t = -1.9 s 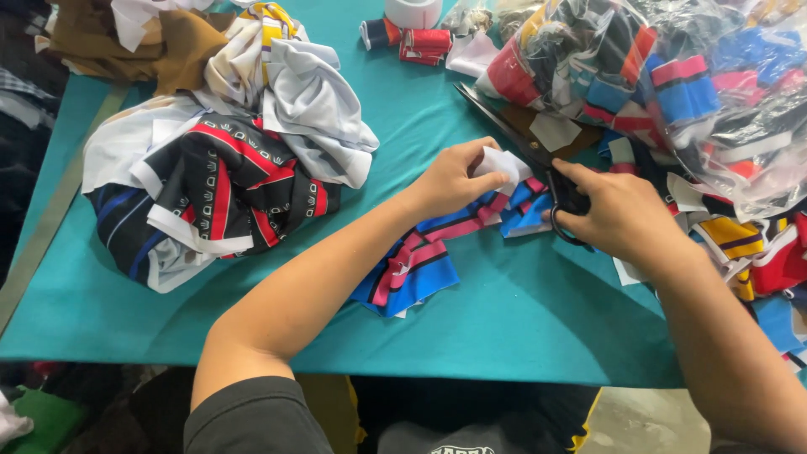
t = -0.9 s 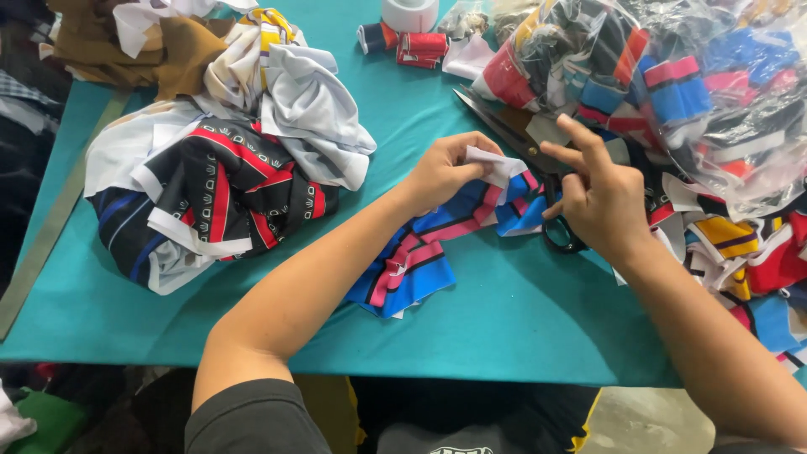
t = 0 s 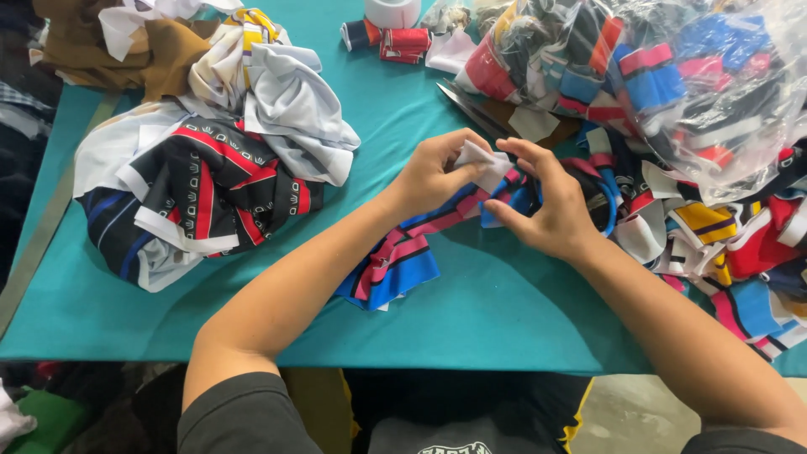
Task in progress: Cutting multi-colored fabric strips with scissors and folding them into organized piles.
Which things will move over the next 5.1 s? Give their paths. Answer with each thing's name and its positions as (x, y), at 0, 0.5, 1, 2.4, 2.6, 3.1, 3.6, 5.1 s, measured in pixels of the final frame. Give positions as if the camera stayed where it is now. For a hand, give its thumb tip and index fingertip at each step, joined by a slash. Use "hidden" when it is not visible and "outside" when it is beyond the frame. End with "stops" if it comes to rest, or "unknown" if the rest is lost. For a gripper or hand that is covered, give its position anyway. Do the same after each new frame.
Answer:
blue and pink striped fabric strip: (422, 233) (512, 235) (524, 215) (440, 190) (434, 189) (479, 198) (519, 183) (528, 207)
left hand: (485, 167)/(494, 153) (530, 129)/(544, 117) unknown
right hand: (492, 203)/(508, 148) (512, 214)/(505, 208) (551, 250)/(517, 253) (510, 245)/(489, 251) (513, 249)/(490, 256) (588, 258)/(571, 273) (663, 248)/(638, 238) (536, 226)/(510, 200)

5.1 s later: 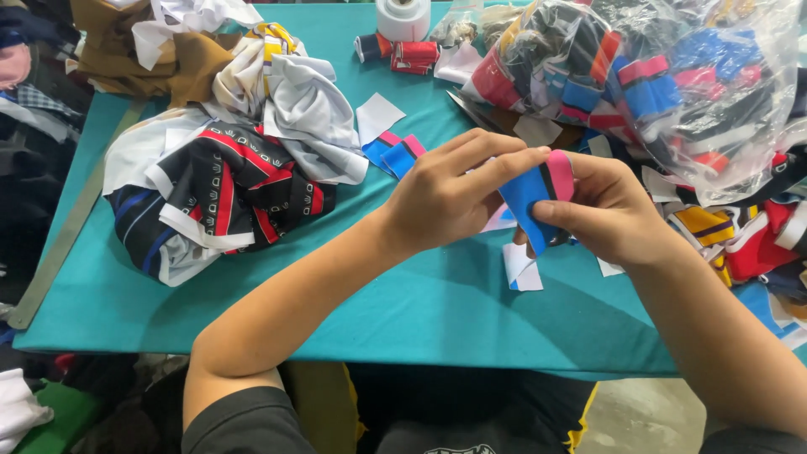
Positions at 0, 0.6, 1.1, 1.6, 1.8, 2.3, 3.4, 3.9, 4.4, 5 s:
blue and pink striped fabric strip: (532, 195) (531, 188) (473, 155) (394, 126) (396, 148) (408, 221) (458, 230) (420, 224) (453, 215) (457, 216)
left hand: (519, 171)/(541, 153) (504, 168)/(551, 157) (407, 88)/(444, 83) (212, 57)/(246, 93) (216, 87)/(239, 101) (300, 186)/(315, 163) (379, 204)/(386, 197) (275, 192)/(287, 197) (363, 214)/(369, 190) (373, 243)/(381, 238)
right hand: (540, 213)/(514, 189) (513, 214)/(510, 195) (513, 238)/(504, 245) (582, 207)/(560, 203) (576, 193)/(564, 206) (495, 225)/(494, 226) (502, 246)/(491, 237) (548, 256)/(522, 253) (589, 216)/(584, 219) (613, 226)/(597, 224)

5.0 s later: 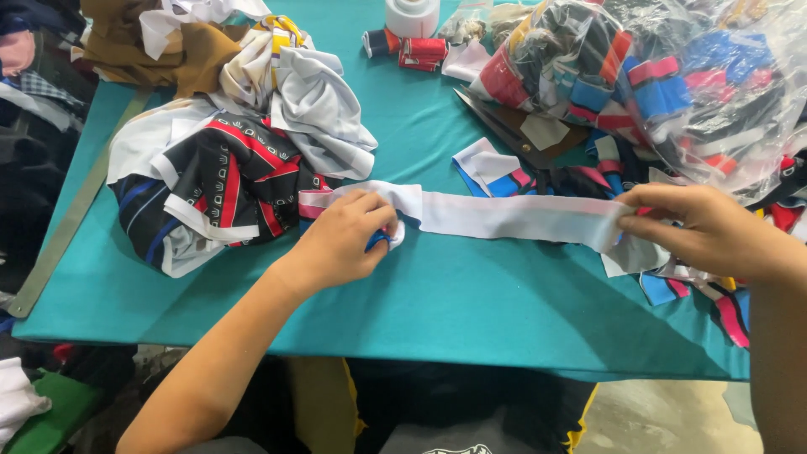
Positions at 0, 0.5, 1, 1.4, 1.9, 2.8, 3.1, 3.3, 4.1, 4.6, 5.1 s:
blue and pink striped fabric strip: (467, 214) (474, 219) (468, 219) (404, 207) (405, 207) (403, 207) (402, 207) (402, 207) (403, 208) (501, 217) (491, 214)
left hand: (381, 240)/(389, 235) (471, 224)/(489, 206) (487, 184)/(496, 175) (498, 207)/(504, 171) (501, 209)/(516, 184) (493, 201)/(493, 182) (498, 201)/(494, 172) (502, 203)/(493, 168) (501, 210)/(489, 179) (437, 226)/(393, 216) (288, 235)/(310, 244)
right hand: (623, 228)/(606, 226) (541, 203)/(533, 196) (513, 197)/(507, 180) (505, 212)/(501, 187) (510, 198)/(506, 186) (510, 189)/(505, 186) (504, 197)/(498, 197) (503, 196)/(496, 200) (516, 196)/(513, 202) (643, 182)/(636, 179) (729, 186)/(724, 186)

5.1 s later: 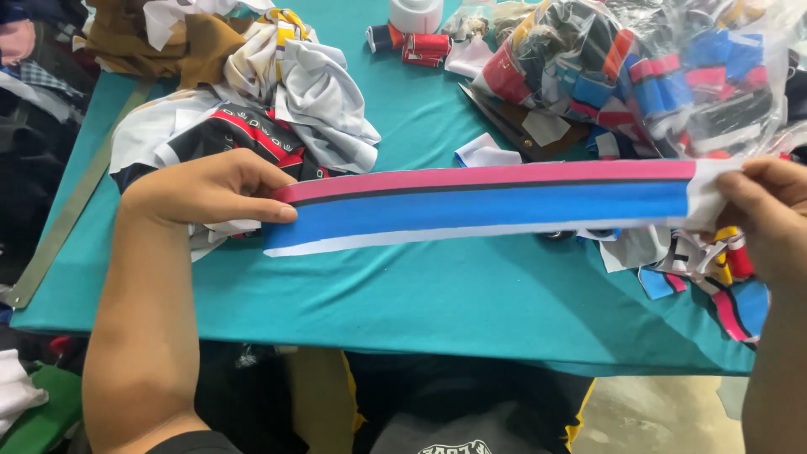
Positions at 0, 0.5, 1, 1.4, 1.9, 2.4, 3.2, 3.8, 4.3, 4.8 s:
blue and pink striped fabric strip: (492, 202) (478, 209) (527, 187) (505, 208) (496, 203) (485, 204) (482, 210) (493, 200) (492, 211) (497, 212)
left hand: (292, 217)/(313, 229) (310, 219)/(305, 232) (362, 223)/(353, 221) (343, 212)/(332, 215) (347, 209)/(332, 191) (331, 212)/(324, 212) (334, 216)/(334, 215) (333, 222)/(331, 212) (339, 225)/(338, 214) (353, 221)/(357, 197)
right hand: (724, 178)/(719, 178) (647, 187)/(639, 166) (714, 142)/(720, 130) (675, 185)/(673, 180) (662, 176)/(662, 174) (655, 180)/(659, 168) (636, 190)/(640, 169) (665, 160)/(664, 157) (656, 172)/(655, 169) (648, 178)/(647, 172)

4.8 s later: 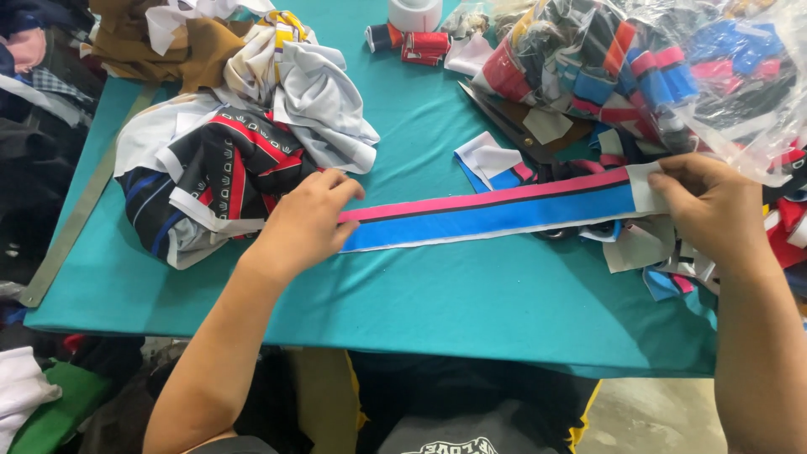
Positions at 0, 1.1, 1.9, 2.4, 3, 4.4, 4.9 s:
blue and pink striped fabric strip: (498, 213) (397, 228) (390, 237) (406, 224) (412, 224) (403, 221) (404, 222)
left hand: (353, 224)/(357, 200) (350, 209)/(352, 215) (356, 223)/(350, 214) (344, 222)/(349, 212) (344, 226)/(351, 208) (333, 219)/(340, 205) (337, 225)/(341, 206)
right hand: (654, 177)/(654, 171) (403, 206)/(391, 188) (369, 217)/(352, 200) (484, 193)/(461, 151) (477, 216)/(475, 193) (474, 204)/(470, 187) (471, 211)/(477, 203)

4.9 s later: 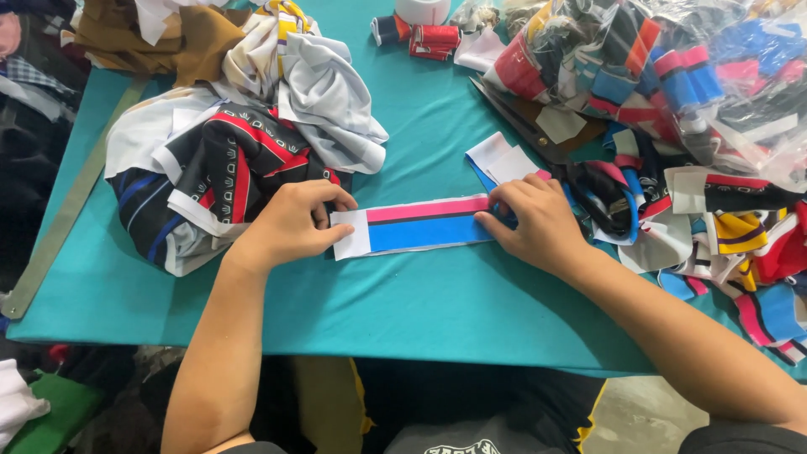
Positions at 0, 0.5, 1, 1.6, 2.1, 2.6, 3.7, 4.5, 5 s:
blue and pink striped fabric strip: (416, 227) (422, 224) (454, 193) (474, 187) (472, 208) (478, 207) (417, 241) (438, 233) (438, 229)
left hand: (347, 231)/(351, 210) (348, 238)/(354, 223) (378, 209)/(384, 199) (404, 208)/(406, 188) (407, 242)/(415, 222) (421, 228)/(422, 220) (403, 222)/(406, 216) (408, 233)/(408, 219) (412, 226)/(412, 208)
right hand: (484, 215)/(491, 207) (492, 208)/(483, 193) (532, 188)/(520, 183) (546, 164)/(539, 155) (541, 173)/(534, 164) (543, 170)/(541, 163) (420, 234)/(415, 232) (469, 207)/(468, 195) (465, 207)/(464, 193)

